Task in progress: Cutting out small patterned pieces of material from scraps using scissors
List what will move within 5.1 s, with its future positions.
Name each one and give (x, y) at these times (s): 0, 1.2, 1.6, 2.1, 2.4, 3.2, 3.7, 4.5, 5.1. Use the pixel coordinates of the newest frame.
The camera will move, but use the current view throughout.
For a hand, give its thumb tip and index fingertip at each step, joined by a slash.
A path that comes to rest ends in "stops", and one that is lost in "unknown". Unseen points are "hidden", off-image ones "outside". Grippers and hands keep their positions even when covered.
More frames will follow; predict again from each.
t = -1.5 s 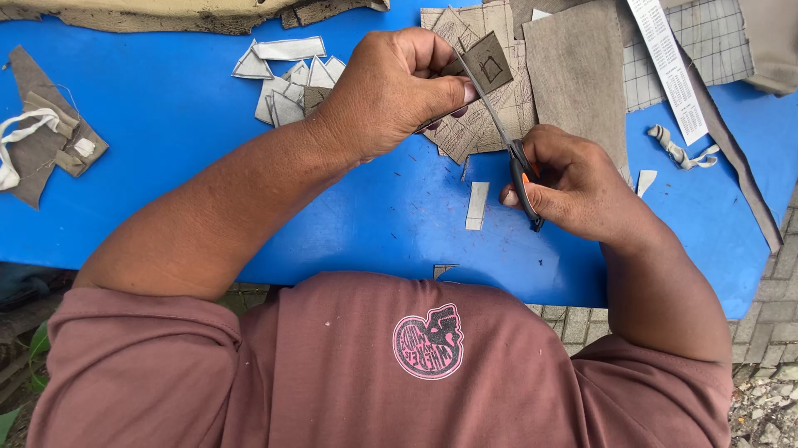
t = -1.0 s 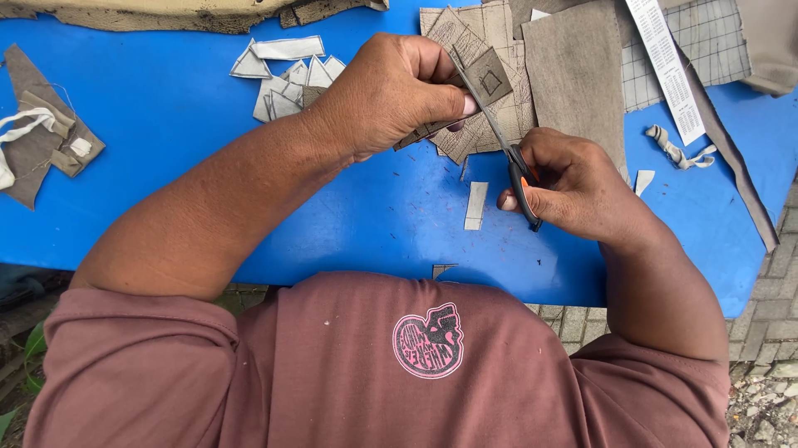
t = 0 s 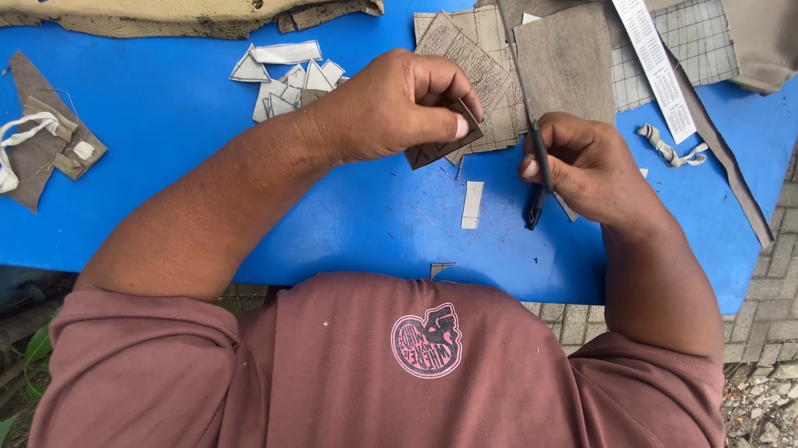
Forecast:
black and orange scissors: (534, 134) (531, 127) (535, 126) (565, 107) (529, 127) (509, 139) (501, 146) (499, 140) (501, 139)
brown strip marked with X and squares: (444, 139) (470, 131) (486, 129) (459, 106) (450, 75) (467, 17) (501, 59) (501, 61) (490, 68)
left hand: (461, 126)/(479, 120) (414, 33)/(410, 33) (475, 136)/(492, 95) (467, 90)/(464, 77) (453, 64)/(439, 36) (440, 43)/(440, 23) (467, 87)/(469, 42) (472, 93)/(451, 58) (472, 97)/(454, 64)
right hand: (518, 164)/(535, 170) (519, 161)/(532, 165) (524, 153)/(532, 158) (548, 150)/(535, 142) (511, 174)/(513, 158) (493, 192)/(512, 180) (487, 197)/(511, 184) (485, 188)/(504, 184) (490, 181)/(504, 185)

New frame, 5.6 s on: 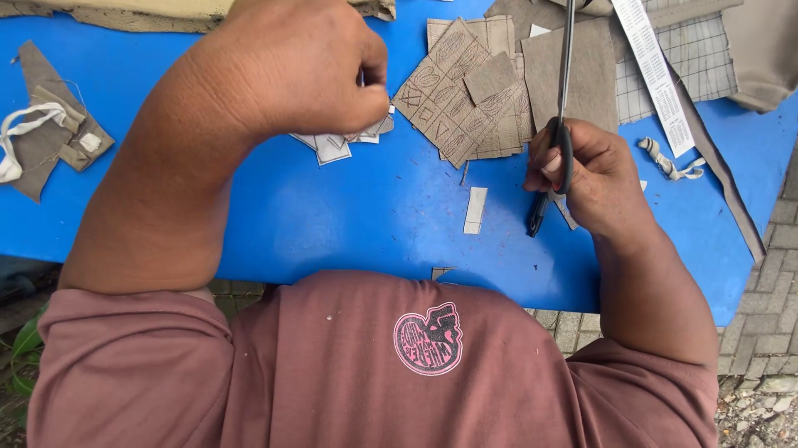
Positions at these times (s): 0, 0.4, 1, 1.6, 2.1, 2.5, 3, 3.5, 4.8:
black and orange scissors: (560, 124) (555, 124) (547, 124) (504, 147) (505, 148) (501, 150) (498, 147) (497, 151) (500, 142)
brown strip marked with X and squares: (490, 77) (498, 73) (505, 56) (481, 68) (478, 85) (474, 82) (473, 85) (461, 90) (457, 69)
small brown tile with I mark: (383, 84) (315, 82) stops
left hand: (373, 92)/(360, 93) (462, 101)/(475, 93) (473, 41)/(487, 49) (460, 76)/(464, 61) (476, 95)/(476, 86) (477, 96)/(476, 93) (472, 99)/(474, 99) (470, 88)/(468, 97) (469, 76)/(456, 53)
right hand: (541, 156)/(538, 168) (534, 155)/(535, 165) (528, 159)/(530, 168) (494, 200)/(509, 187) (492, 195)/(505, 188) (485, 194)/(502, 188) (484, 189)/(503, 189) (489, 192)/(498, 192) (489, 187)/(497, 178)

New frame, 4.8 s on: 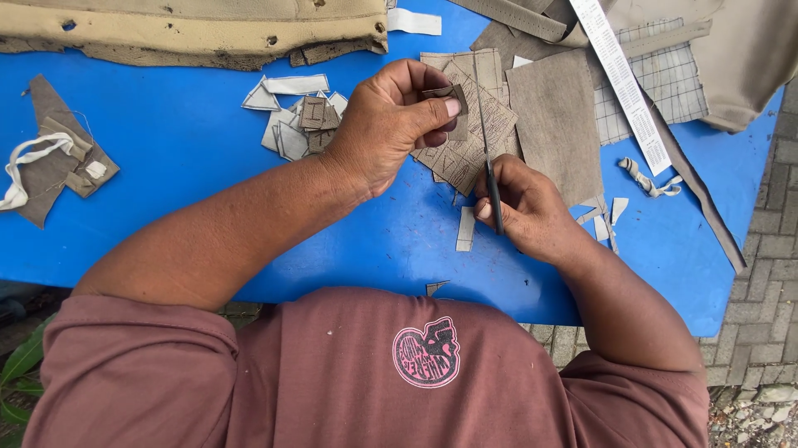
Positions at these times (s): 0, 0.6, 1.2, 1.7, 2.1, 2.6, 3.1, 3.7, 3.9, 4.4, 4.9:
black and orange scissors: (487, 165) (483, 166) (484, 167) (486, 166) (523, 154) stops
brown strip marked with X and squares: (445, 100) (453, 107) (454, 113) (457, 118) (395, 108) (324, 98) (324, 98) (324, 98) (335, 98) (364, 99) hidden
small brown rectangular tile: (458, 128) (458, 128) (458, 128) (458, 128) (458, 128) (456, 128) (408, 149) (359, 183) (344, 194) (345, 190) hidden
pile of small white and brown cutouts: (302, 129) (302, 129) (302, 129) (302, 129) (302, 129) (302, 129) (302, 129) (302, 129) (339, 158) (355, 154) (351, 175)
left hand: (456, 106)/(444, 85) (467, 118)/(449, 88) (465, 123)/(445, 95) (468, 115)/(465, 107) (387, 141)/(389, 144) (447, 125)/(455, 109) (402, 152)/(412, 141) (439, 208)/(470, 142) (343, 162)/(359, 109) (363, 120)/(372, 73) (390, 139)/(389, 98)
right hand: (478, 207)/(485, 199) (469, 210)/(489, 205) (467, 202)/(482, 208) (468, 204)/(488, 206) (503, 184)/(506, 193) (502, 180)/(511, 189) (504, 176)/(514, 186) (503, 172)/(515, 180) (501, 177)/(510, 185) stops

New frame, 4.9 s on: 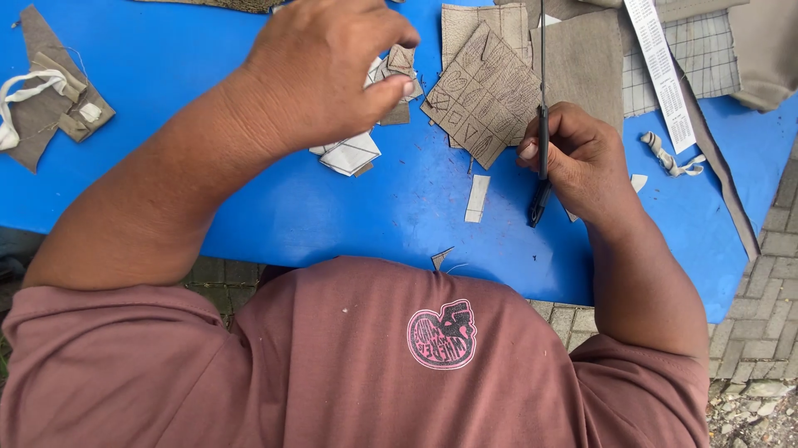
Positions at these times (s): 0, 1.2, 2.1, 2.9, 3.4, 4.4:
black and orange scissors: (544, 112) (539, 123) (508, 151) (526, 136) (520, 138) (520, 140)
brown sheet with leaf drawings: (484, 95) (479, 7) (445, 3) (485, 23) (486, 29) (485, 30)
pile of small white and brown cutouts: (368, 115) (329, 74) stops
left hand: (406, 92)/(408, 44) outside outside (477, 39)/outside (476, 40)/outside (475, 39)/(466, 0)
right hand: (522, 140)/(529, 150) (535, 166)/(512, 159) (505, 198)/(504, 191) (518, 186)/(516, 180) (514, 187)/(514, 183) (511, 186)/(514, 185)

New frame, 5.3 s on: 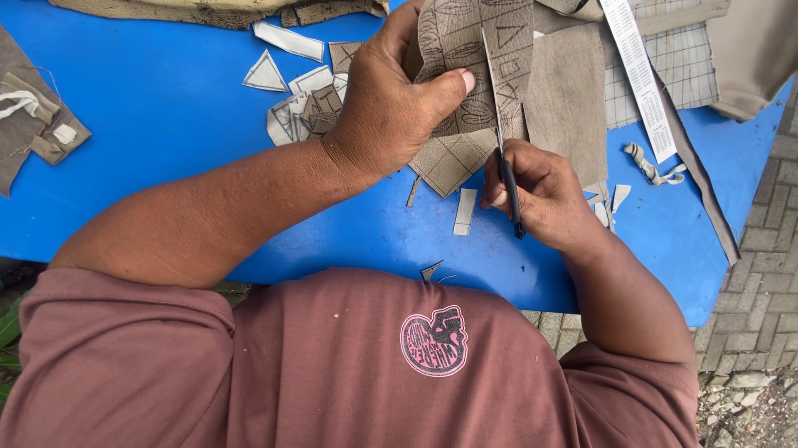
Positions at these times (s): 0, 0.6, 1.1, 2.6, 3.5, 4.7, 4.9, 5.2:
black and orange scissors: (501, 149) (501, 141) (507, 143) (562, 120) (543, 133) (506, 151) stops
brown sheet with leaf drawings: (471, 60) (469, 69) (477, 91) (465, 164) stops
long brown strip with symbols and leaf: hidden (510, 63) (526, 42) (484, 101) (444, 87) (470, 87) (467, 85) (476, 89)
left hand: (465, 77)/(462, 26) (472, 91)/(468, 47) (481, 108)/(484, 62) (488, 143)/(473, 81) (458, 69)/(479, 89) (474, 101)/(473, 116) (474, 98)/(476, 110) (476, 108)/(475, 124)
right hand: (487, 193)/(495, 201) (486, 187)/(495, 197) (489, 178)/(491, 191) (555, 154)/(530, 164) (520, 186)/(515, 179) (493, 202)/(522, 192) (490, 198)/(513, 192) (489, 200)/(516, 194)

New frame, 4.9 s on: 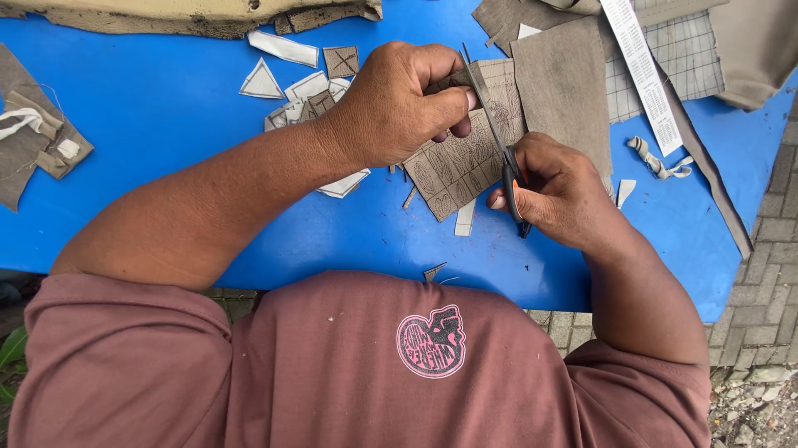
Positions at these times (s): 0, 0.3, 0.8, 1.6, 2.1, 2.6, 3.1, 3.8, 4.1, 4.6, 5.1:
black and orange scissors: (503, 149) (501, 147) (501, 149) (521, 130) (512, 137) (501, 142) (496, 142) (526, 124) (533, 117) (508, 127) (496, 126)
brown sheet with leaf drawings: (458, 163) (458, 163) (458, 163) (458, 163) (458, 163) (458, 163) (458, 163) (458, 163) (458, 163) (458, 163) (482, 132)
long brown strip with symbols and leaf: (459, 85) (468, 88) (471, 112) (459, 49) (466, 38) (475, 71) (464, 87) (489, 78) (506, 52) (293, 78) (359, 88)
brown sheet with grid lines: (405, 134) (405, 134) (405, 134) (405, 134) (405, 134) (405, 134) (405, 134) (405, 134) (405, 134) (405, 134) (427, 95)
left hand: (466, 97)/(469, 110) (468, 107)/(468, 123) (466, 103)/(459, 131) (453, 51)/(473, 35) (462, 62)/(463, 71) (468, 89)/(467, 102) (471, 113)/(465, 127) (458, 90)/(484, 78) (454, 59)/(495, 60) (315, 112)/(326, 90) (363, 61)/(377, 78)
right hand: (487, 197)/(511, 190) (487, 199)/(514, 192) (486, 199)/(507, 194) (504, 176)/(519, 177) (496, 183)/(521, 176) (483, 190)/(522, 179) (481, 192)/(511, 183) (505, 163)/(528, 167) (510, 150)/(526, 156) (484, 162)/(508, 163) (483, 157)/(520, 154)

